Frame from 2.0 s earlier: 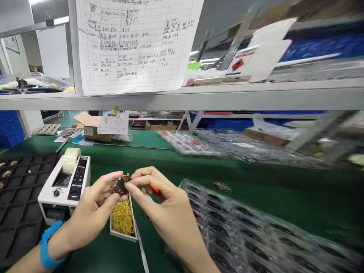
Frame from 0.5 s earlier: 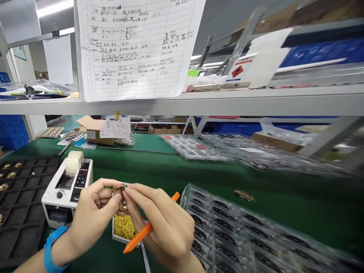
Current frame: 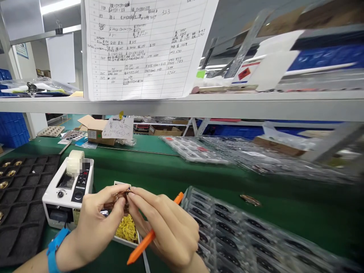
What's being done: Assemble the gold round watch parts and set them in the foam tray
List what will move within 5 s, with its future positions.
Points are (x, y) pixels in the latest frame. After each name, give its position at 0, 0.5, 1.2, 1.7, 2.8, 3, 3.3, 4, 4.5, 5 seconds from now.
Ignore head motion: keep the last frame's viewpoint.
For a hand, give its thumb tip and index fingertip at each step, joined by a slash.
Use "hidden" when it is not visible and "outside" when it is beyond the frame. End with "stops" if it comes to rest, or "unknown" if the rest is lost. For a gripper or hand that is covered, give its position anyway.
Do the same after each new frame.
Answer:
orange plastic stick: (151, 235) (153, 234) (156, 233) (151, 227) (183, 204) (199, 206) (194, 202) (176, 200) (175, 200) (179, 200)
gold round watch case: (121, 199) (119, 200) (115, 204) (115, 199) (148, 170) (161, 167) (147, 178) (136, 198) stops
left hand: (124, 199)/(132, 188) (124, 200)/(134, 192) (129, 207)/(119, 201) (127, 202)/(121, 200) (99, 240)/(99, 231) (58, 221)/(62, 227) (72, 210)/(74, 217) (126, 193)/(119, 205) (128, 197)/(124, 208) (128, 196)/(124, 210)
right hand: (132, 199)/(126, 197) (129, 198)/(124, 197) (130, 202)/(129, 217) (126, 201)/(133, 217) (147, 184)/(149, 187) (156, 181)/(157, 179) (155, 189)/(152, 191) (149, 193)/(143, 205) (148, 194)/(147, 208) (149, 193)/(147, 207)

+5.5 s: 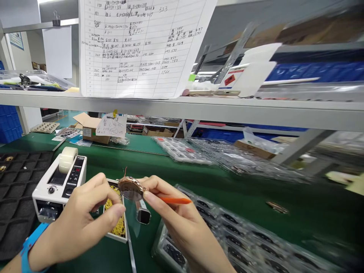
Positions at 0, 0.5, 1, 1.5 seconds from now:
orange plastic stick: (169, 200) (166, 203) (163, 202) (151, 199)
gold round watch case: (131, 187) (127, 194) (126, 194) (118, 193)
left hand: (118, 203)/(115, 217) (119, 193)/(113, 208) (118, 193)/(112, 207) (117, 192)/(102, 203)
right hand: (145, 189)/(139, 201) (139, 193)/(134, 206) (136, 194)/(132, 206) (127, 193)/(126, 207)

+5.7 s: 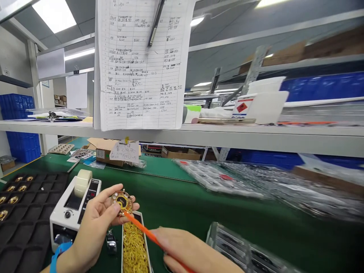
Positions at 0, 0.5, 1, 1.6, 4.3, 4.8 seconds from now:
orange plastic stick: hidden (130, 215) (201, 272) (157, 233) (222, 268) (241, 254)
gold round watch case: (122, 203) (125, 208) (124, 214) (137, 223) hidden hidden
left hand: (122, 200)/(123, 184) (128, 203)/(128, 192) (138, 213)/(133, 208) (138, 229)/(146, 207) unknown

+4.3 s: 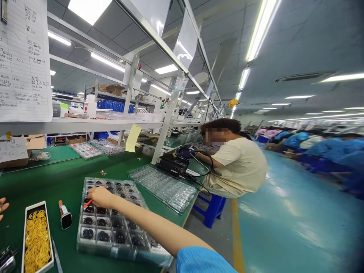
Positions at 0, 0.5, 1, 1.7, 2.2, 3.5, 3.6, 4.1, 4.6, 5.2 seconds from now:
orange plastic stick: (89, 203) (93, 190) (85, 205) (46, 195) (44, 198) (33, 206) (31, 210) (38, 212) (29, 254) (36, 241)
gold round watch case: hidden hidden hidden (6, 214) (15, 215) (15, 219) (13, 220) (13, 222) (8, 221) (12, 229)
right hand: (91, 206)/(90, 201) (93, 196)/(92, 192) (86, 205)/(86, 202) (21, 209)/(26, 217) (22, 207)/(23, 217) (23, 210)/(25, 219) (24, 212)/(26, 219) (20, 217)/(24, 223) (17, 231)/(4, 238) (23, 220)/(13, 224)

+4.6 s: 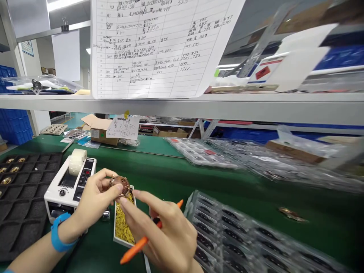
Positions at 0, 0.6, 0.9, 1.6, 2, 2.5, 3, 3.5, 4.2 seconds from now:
orange plastic stick: (147, 237) (153, 229) (152, 229) (142, 208) (168, 237) outside outside outside outside
gold round watch case: (121, 187) (125, 197) (124, 199) (121, 188) (129, 213) outside outside outside (131, 255)
left hand: (125, 184)/(122, 184) (128, 197)/(136, 187) (127, 198)/(135, 188) (125, 190)/(130, 184) (141, 209)/(132, 204) outside outside outside (56, 217)/(54, 227)
right hand: (132, 203)/(123, 202) (136, 196)/(130, 194) (134, 200)/(128, 195) (130, 189)/(126, 188) (146, 214)/(141, 217) outside outside outside (136, 267)/(138, 269)

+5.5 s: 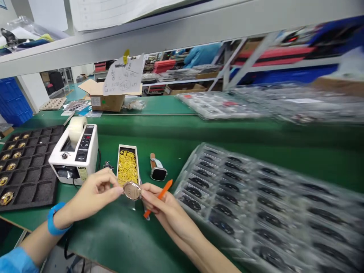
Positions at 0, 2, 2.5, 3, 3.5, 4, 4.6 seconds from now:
orange plastic stick: (159, 198) hidden (152, 143) (183, 159) (154, 192) (137, 222) (166, 216)
gold round watch case: (132, 190) hidden (137, 145) (145, 143) stops
gold round watch case: (7, 199) (7, 199) (7, 200) (7, 201) (106, 181) (111, 179) (108, 187)
left hand: (120, 186)/(117, 196) (98, 193)/(108, 193) (15, 195)/(19, 195) (13, 191)/(5, 197) (109, 177)/(113, 169) (110, 176)/(113, 168) (117, 185)/(114, 182)

